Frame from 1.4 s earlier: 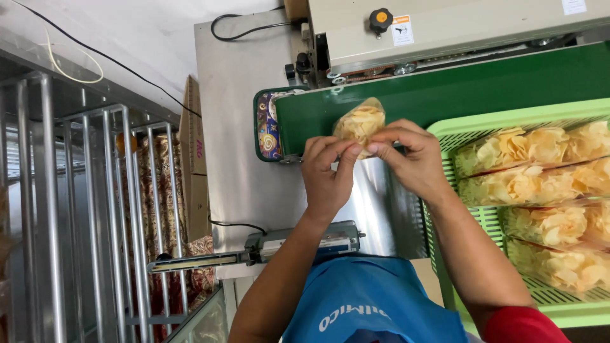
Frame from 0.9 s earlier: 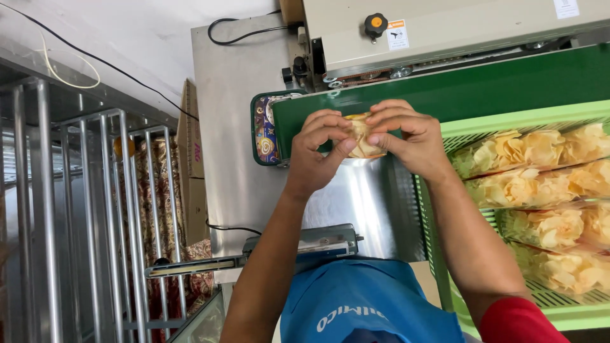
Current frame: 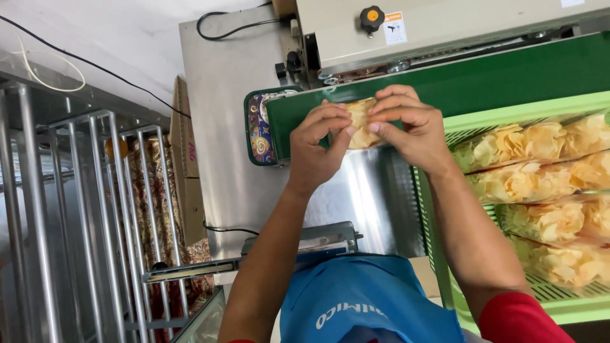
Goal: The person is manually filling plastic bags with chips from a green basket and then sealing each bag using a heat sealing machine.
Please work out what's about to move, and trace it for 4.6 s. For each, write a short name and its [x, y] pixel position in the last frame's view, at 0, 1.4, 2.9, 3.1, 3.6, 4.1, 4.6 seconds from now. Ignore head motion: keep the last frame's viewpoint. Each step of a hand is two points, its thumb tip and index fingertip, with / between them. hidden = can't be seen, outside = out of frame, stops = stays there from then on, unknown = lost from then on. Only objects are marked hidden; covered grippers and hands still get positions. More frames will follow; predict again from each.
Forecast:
left hand: [355, 126]/[353, 122] [363, 141]/[346, 129] [348, 118]/[349, 120] [343, 119]/[345, 119] [339, 111]/[339, 109] [334, 125]/[332, 116] [350, 107]/[345, 103]
right hand: [366, 127]/[370, 118] [367, 121]/[373, 113] [354, 118]/[355, 106] [358, 117]/[362, 108] [371, 112]/[374, 103] [364, 123]/[367, 115] [365, 111]/[366, 106]

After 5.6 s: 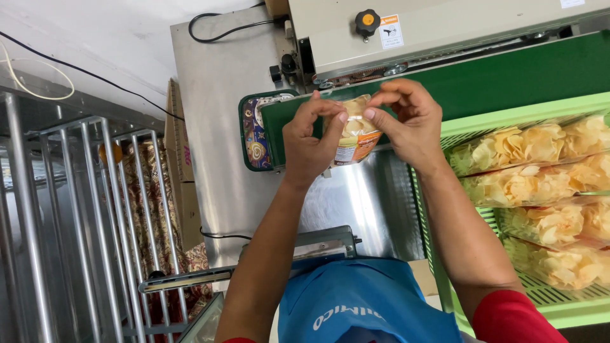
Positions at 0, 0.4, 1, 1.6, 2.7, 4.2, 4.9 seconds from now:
clear bag of chips with orange label: [356, 131] [356, 134] [354, 128] [346, 134] [351, 125] [343, 133] [303, 203]
left hand: [345, 115]/[340, 108] [354, 114]/[348, 99] [351, 119]/[352, 120] [345, 122]/[346, 118] [344, 116]/[343, 120] [331, 122]/[333, 117] [295, 206]/[293, 206]
right hand: [365, 112]/[381, 87] [363, 114]/[369, 105] [356, 122]/[358, 106] [352, 117]/[357, 112] [354, 122]/[358, 103] [364, 114]/[362, 118] [317, 203]/[313, 202]

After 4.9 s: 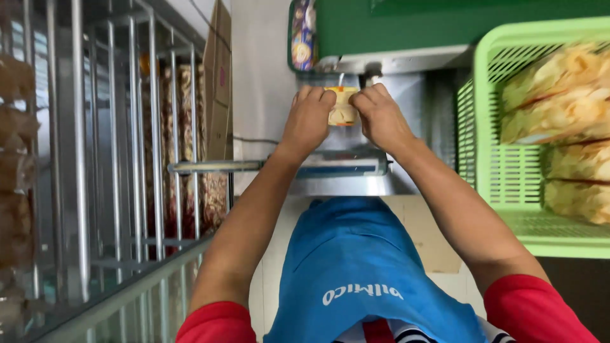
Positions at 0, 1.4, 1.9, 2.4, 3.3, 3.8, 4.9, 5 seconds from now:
clear bag of chips with orange label: [341, 105] [303, 131] [302, 130] [302, 128] [302, 125] [305, 125] [312, 124] [313, 124]
blue heat sealer lever with black knob: [219, 166] [219, 166] [219, 166] [219, 166] [306, 172] [329, 159] stops
left hand: [332, 108]/[330, 107] [296, 173]/[297, 174] [301, 188]/[300, 171] [310, 189]/[308, 170] [312, 196]/[311, 172] [316, 196]/[313, 171] [326, 199]/[315, 172] [327, 198]/[315, 172]
right hand: [356, 105]/[352, 104] [319, 173]/[315, 169] [320, 175]/[316, 170] [324, 177]/[318, 174] [348, 144]/[345, 154] [352, 149]/[372, 154] [350, 142]/[363, 154] [353, 141]/[362, 153]

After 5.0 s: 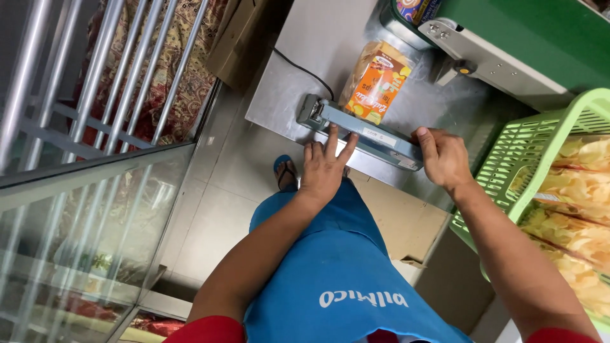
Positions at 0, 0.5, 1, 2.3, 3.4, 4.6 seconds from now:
clear bag of chips with orange label: [377, 84] [377, 82] [378, 81] [379, 79] [378, 85] [396, 53]
blue heat sealer lever with black knob: [374, 133] [374, 133] [375, 133] [248, 80] [256, 82] [256, 82]
left hand: [344, 167]/[354, 137] [345, 167]/[354, 137] [345, 166]/[354, 136] [336, 160]/[351, 143] [395, 93]/[360, 40] [414, 63]/outside
right hand: [420, 126]/[414, 142] [423, 127]/[413, 139] [424, 126]/[415, 138] [257, 106]/[245, 79] [370, 141]/[366, 132] [404, 128]/[419, 115]

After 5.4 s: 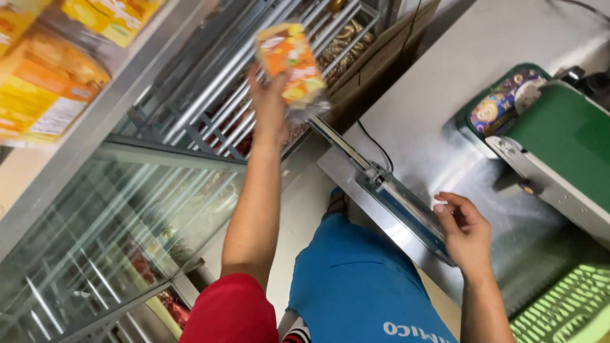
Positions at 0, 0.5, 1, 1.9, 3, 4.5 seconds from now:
clear bag of chips with orange label: [291, 67] [190, 93] hidden hidden hidden hidden
left hand: [287, 73]/[262, 63] [176, 91]/[169, 91] unknown
right hand: [439, 206]/[440, 197] [416, 190]/[418, 184] [504, 211]/[509, 203] outside outside outside

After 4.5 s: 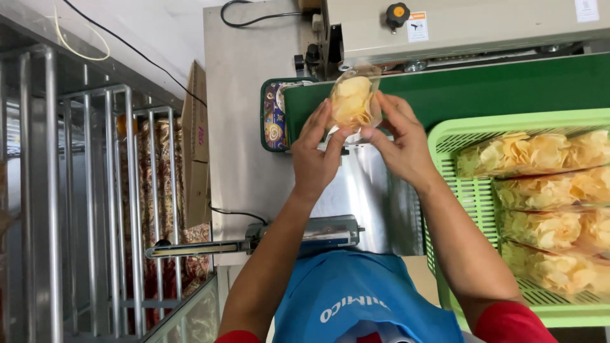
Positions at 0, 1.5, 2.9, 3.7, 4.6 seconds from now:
clear bag of chips with orange label: [355, 101] [352, 107] [360, 116] stops
left hand: [349, 127]/[328, 100] [355, 133]/[346, 128] [333, 109]/[334, 91] [360, 110]/[354, 94] [359, 97]/[343, 92]
right hand: [360, 131]/[371, 92] [365, 130]/[373, 124] [370, 123]/[373, 111] [374, 118]/[379, 106] [371, 103]/[375, 98]

